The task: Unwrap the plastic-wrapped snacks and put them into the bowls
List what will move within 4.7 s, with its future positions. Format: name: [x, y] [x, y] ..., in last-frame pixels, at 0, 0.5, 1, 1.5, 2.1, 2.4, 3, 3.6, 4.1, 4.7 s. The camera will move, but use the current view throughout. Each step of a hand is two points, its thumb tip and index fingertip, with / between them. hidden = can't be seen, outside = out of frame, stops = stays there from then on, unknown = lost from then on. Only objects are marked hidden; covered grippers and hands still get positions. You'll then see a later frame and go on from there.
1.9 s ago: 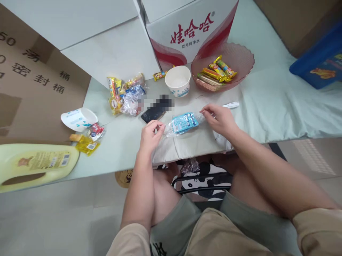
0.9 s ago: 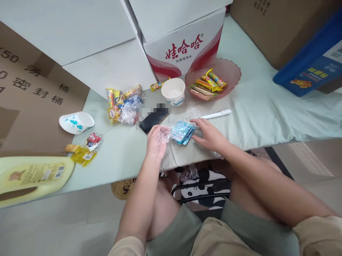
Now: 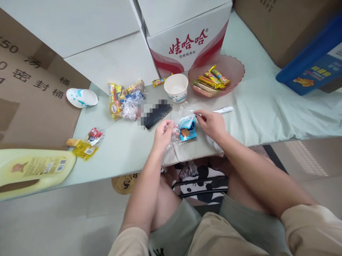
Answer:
blue snack packets: [186, 128] [185, 125] [187, 128] [196, 125] [232, 86] [221, 77] stops
clear plastic wrap: [179, 128] [175, 118] [175, 125] [178, 119] [165, 125] [172, 125] [187, 133] [185, 129] stops
left hand: [175, 121]/[174, 125] [163, 116]/[164, 124] [163, 118]/[164, 125] [166, 115]/[171, 123] [153, 120]/[153, 124] [159, 116]/[159, 121] [158, 116]/[171, 122] [161, 121]/[158, 120] [165, 133]/[162, 125] [152, 116]/[152, 122]
right hand: [197, 115]/[193, 114] [185, 134]/[185, 119] [187, 139]/[185, 119] [192, 134]/[188, 120] [222, 90]/[232, 87] [222, 59]/[227, 50] [201, 113]/[200, 119] [209, 113]/[213, 102] [209, 120]/[207, 113] [205, 126]/[208, 110]

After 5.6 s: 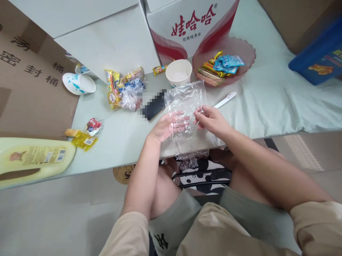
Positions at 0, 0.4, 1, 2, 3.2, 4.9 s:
clear plastic wrap: [186, 117] [182, 124] [182, 123] [185, 124] [190, 126] hidden
left hand: [178, 113]/[181, 113] [171, 117]/[168, 114] [177, 121]/[168, 108] [174, 123]/[170, 120] [195, 131]/[190, 125] [173, 117]/[175, 119]
right hand: [190, 114]/[195, 115] [199, 117]/[192, 116] [194, 117]/[194, 103] [196, 120]/[196, 108] [190, 124]/[192, 117] [150, 76]/[161, 76]

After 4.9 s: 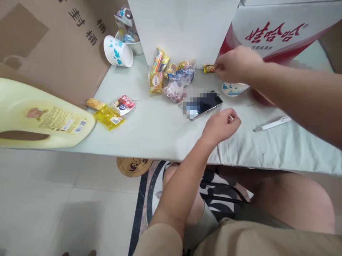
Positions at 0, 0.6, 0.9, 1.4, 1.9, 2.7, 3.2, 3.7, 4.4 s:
brown snack packets: [175, 91] [171, 93] [193, 106] [244, 135] [239, 110] [236, 105] [252, 132] [245, 131] [258, 120]
clear plastic wrap: [175, 91] [170, 93] [192, 106] [241, 135] [236, 110] [232, 106] [246, 135] [236, 127] [240, 112]
white craft knife: [273, 124] [273, 124] [273, 124] [273, 124] [262, 124] [243, 128] [275, 125] [272, 124] [272, 124]
right hand: [216, 70]/[223, 74] [174, 99]/[167, 93] unknown

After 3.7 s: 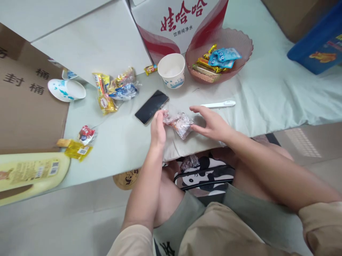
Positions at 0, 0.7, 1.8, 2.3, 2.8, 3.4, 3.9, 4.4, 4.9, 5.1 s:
brown snack packets: [182, 125] [190, 111] [182, 124] [193, 117] [202, 54] stops
clear plastic wrap: [179, 122] [179, 107] [181, 132] [173, 129] [184, 128] [178, 124] [176, 122] [187, 125] [189, 141] [189, 141]
left hand: [162, 109]/[167, 112] [170, 118]/[168, 117] [178, 129]/[168, 107] [154, 128]/[154, 107] [160, 125]/[159, 111] [153, 124]/[155, 117] [148, 117]/[145, 111] [170, 130]/[174, 119] [169, 124]/[169, 116] [173, 122]/[173, 122]
right hand: [191, 125]/[187, 110] [204, 113]/[202, 109] [191, 133]/[178, 122] [189, 123]/[190, 111] unknown

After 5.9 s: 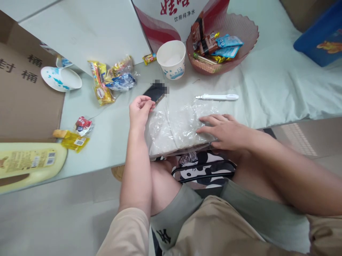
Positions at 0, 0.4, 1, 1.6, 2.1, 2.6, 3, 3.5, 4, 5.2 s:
clear plastic wrap: [176, 124] [188, 127] [188, 124] [182, 127] [181, 120] [185, 115] [211, 137] [183, 123] [186, 116] [181, 116]
left hand: [153, 102]/[152, 101] [179, 115]/[182, 113] [166, 127]/[167, 124] [146, 109]/[146, 116] [150, 104]/[146, 111] [157, 118]/[148, 103] [170, 123]/[171, 102] [155, 97]/[173, 101] [177, 110]/[175, 107] [160, 101]/[165, 108]
right hand: [214, 141]/[196, 133] [210, 136]/[197, 128] [212, 118]/[207, 110] [209, 114]/[204, 102] [208, 96]/[206, 94] [216, 101]/[214, 87] [219, 84]/[202, 106] [190, 125]/[195, 123] [193, 113]/[192, 103] [203, 124]/[195, 129]

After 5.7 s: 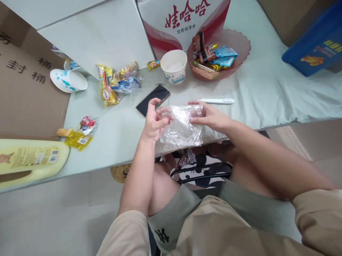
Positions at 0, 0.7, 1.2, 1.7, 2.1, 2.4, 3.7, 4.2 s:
clear plastic wrap: [181, 124] [181, 113] [184, 118] [190, 104] [189, 111] [185, 120] hidden [163, 75]
left hand: [172, 118]/[159, 100] [177, 111]/[171, 112] [164, 113]/[164, 117] [182, 115]/[177, 111] [186, 112]/[185, 111] [188, 113]/[182, 113] [174, 113]/[174, 114] [182, 115]/[180, 120]
right hand: [189, 122]/[188, 109] [188, 116]/[188, 113] [200, 103]/[199, 108] [195, 112]/[201, 111] [189, 112]/[195, 105] [186, 116]/[193, 102] [162, 62]/[161, 60] [125, 93]/[123, 95]

